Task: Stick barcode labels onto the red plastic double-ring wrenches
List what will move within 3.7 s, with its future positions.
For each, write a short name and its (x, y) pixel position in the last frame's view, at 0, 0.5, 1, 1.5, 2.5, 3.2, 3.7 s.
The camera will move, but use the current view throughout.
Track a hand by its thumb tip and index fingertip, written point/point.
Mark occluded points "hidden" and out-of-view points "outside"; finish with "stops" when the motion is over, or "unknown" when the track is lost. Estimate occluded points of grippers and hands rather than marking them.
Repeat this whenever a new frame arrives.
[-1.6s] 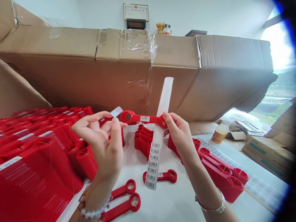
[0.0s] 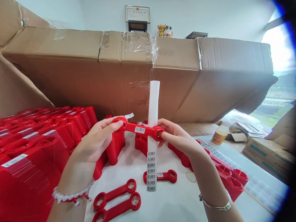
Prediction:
bunch of red double-ring wrenches: (140, 129) (145, 131) (145, 129) (149, 132) (154, 135) stops
white barcode label backing strip: (153, 136) (157, 126) (159, 127) (160, 130) stops
small barcode label: (140, 130) (148, 134) hidden hidden hidden hidden hidden
small barcode label: (129, 116) (140, 121) (137, 121) (132, 124) (149, 138) stops
left hand: (124, 120)/(128, 124) (127, 134)/(130, 134) (125, 124)/(128, 127) (129, 123)/(128, 125) (147, 137)/(145, 140) (147, 137)/(149, 140) (143, 138)/(149, 140)
right hand: (155, 132)/(151, 130) (161, 128)/(157, 126) (162, 129)/(158, 127) (168, 132)/(160, 131) (168, 133)/(162, 133) stops

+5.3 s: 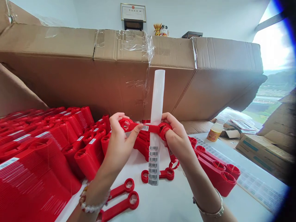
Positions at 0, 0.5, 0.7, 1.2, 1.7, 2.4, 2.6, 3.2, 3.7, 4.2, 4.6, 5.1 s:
bunch of red double-ring wrenches: (147, 128) (148, 133) (153, 136) (166, 124) (166, 121) (165, 134) (164, 134) (161, 134) (157, 133) (155, 133) (156, 132) (155, 135)
white barcode label backing strip: (156, 126) (163, 121) (166, 124) (171, 120) (171, 118) (166, 123) (166, 123) (162, 122) (161, 132) (157, 125) (162, 123) (163, 127)
small barcode label: (144, 128) (154, 133) hidden hidden hidden hidden hidden hidden hidden hidden hidden hidden
small barcode label: hidden hidden hidden hidden hidden (154, 133) (154, 133) (150, 131) (150, 130) (146, 130) (152, 130) (160, 135)
small barcode label: hidden hidden hidden hidden hidden (151, 162) (151, 161) (147, 154) (118, 109) (119, 106) (116, 109) (127, 117)
right hand: (160, 129)/(154, 125) (167, 123)/(165, 118) (169, 124)/(167, 119) (176, 120)/(171, 117) (180, 122)/(174, 118) (174, 128)/(168, 127) (174, 128)/(167, 127) (171, 131)/(162, 127) (165, 127)/(159, 124) (163, 130)/(157, 124) (165, 126)/(162, 122) (164, 127)/(163, 124)

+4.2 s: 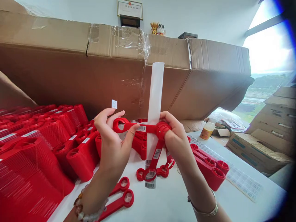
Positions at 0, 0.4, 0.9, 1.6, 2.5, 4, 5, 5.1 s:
bunch of red double-ring wrenches: (151, 131) (151, 130) (151, 133) (154, 133) (157, 135) (151, 131) stops
small barcode label: (142, 128) (148, 128) (156, 133) hidden hidden hidden hidden hidden
small barcode label: (114, 104) (112, 106) (122, 115) (125, 118) (145, 134) (141, 127) (145, 130) (146, 129)
left hand: (137, 125)/(118, 112) (128, 122)/(100, 107) (129, 131)/(114, 109) (126, 123)/(120, 117) (141, 134)/(143, 136) (134, 122)/(125, 115) (141, 131)/(117, 122) (140, 131)/(118, 121)
right hand: (159, 128)/(153, 123) (161, 124)/(158, 121) (160, 125)/(159, 122) (164, 127)/(157, 124) (164, 130)/(158, 128) (158, 127)/(151, 122) (161, 126)/(157, 126) (161, 126)/(158, 126)

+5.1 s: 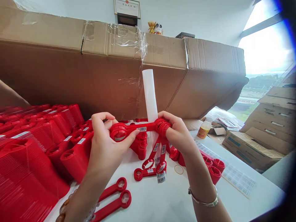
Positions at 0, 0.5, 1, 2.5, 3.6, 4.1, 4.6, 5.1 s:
bunch of red double-ring wrenches: (149, 131) (152, 132) (152, 132) (165, 118) (154, 136) (154, 136) (152, 136) (151, 133)
white barcode label backing strip: (153, 122) (157, 122) (158, 122) (169, 117) (155, 129) (154, 130) (153, 131) (152, 132)
small barcode label: hidden hidden hidden hidden (139, 159) (137, 157) (138, 154) (130, 143)
left hand: (137, 131)/(114, 121) (137, 133)/(124, 124) (134, 136)/(127, 128) (162, 150)/(162, 154) (136, 133)/(138, 141) (137, 132)/(138, 139) (136, 130)/(135, 138) (126, 121)/(111, 129)
right hand: (157, 126)/(155, 126) (161, 124)/(158, 123) (160, 124)/(158, 125) (177, 117)/(173, 117) (161, 128)/(160, 131) (161, 128)/(159, 132) (161, 130)/(160, 134) (159, 127)/(156, 129)

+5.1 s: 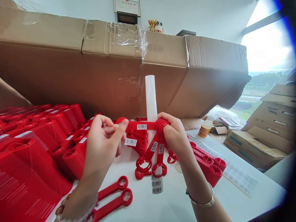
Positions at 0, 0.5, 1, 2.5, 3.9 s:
bunch of red double-ring wrenches: (152, 132) (144, 138) (149, 132) (154, 139) (146, 138)
white barcode label backing strip: (153, 131) (146, 137) (155, 120) (152, 124) (144, 127)
small barcode label: (142, 126) (131, 132) (143, 128) hidden hidden
small barcode label: (131, 142) (105, 105) (110, 114) (139, 133) (132, 128)
left hand: (126, 120)/(112, 128) (138, 128)/(118, 120) (117, 118)/(98, 116) (138, 134)/(139, 135) (135, 125)/(124, 119)
right hand: (160, 126)/(157, 128) (154, 130)/(152, 134) (160, 124)/(157, 125) (159, 128)/(153, 128) (150, 127)/(145, 127)

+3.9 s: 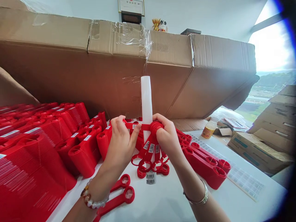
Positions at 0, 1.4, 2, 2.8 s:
bunch of red double-ring wrenches: (149, 137) (174, 118) (164, 133) (161, 136)
white barcode label backing strip: (148, 126) (180, 108) (164, 118) (160, 122)
small barcode label: hidden (171, 106) (153, 125) (155, 145)
small barcode label: hidden hidden (117, 108) (120, 114)
left hand: (139, 123)/(127, 117) (162, 165)/(162, 175) (126, 117)/(117, 115) (116, 119)/(116, 122)
right hand: (153, 126)/(148, 126) (184, 115)/(182, 113) (170, 123)/(167, 123) (164, 125)/(162, 126)

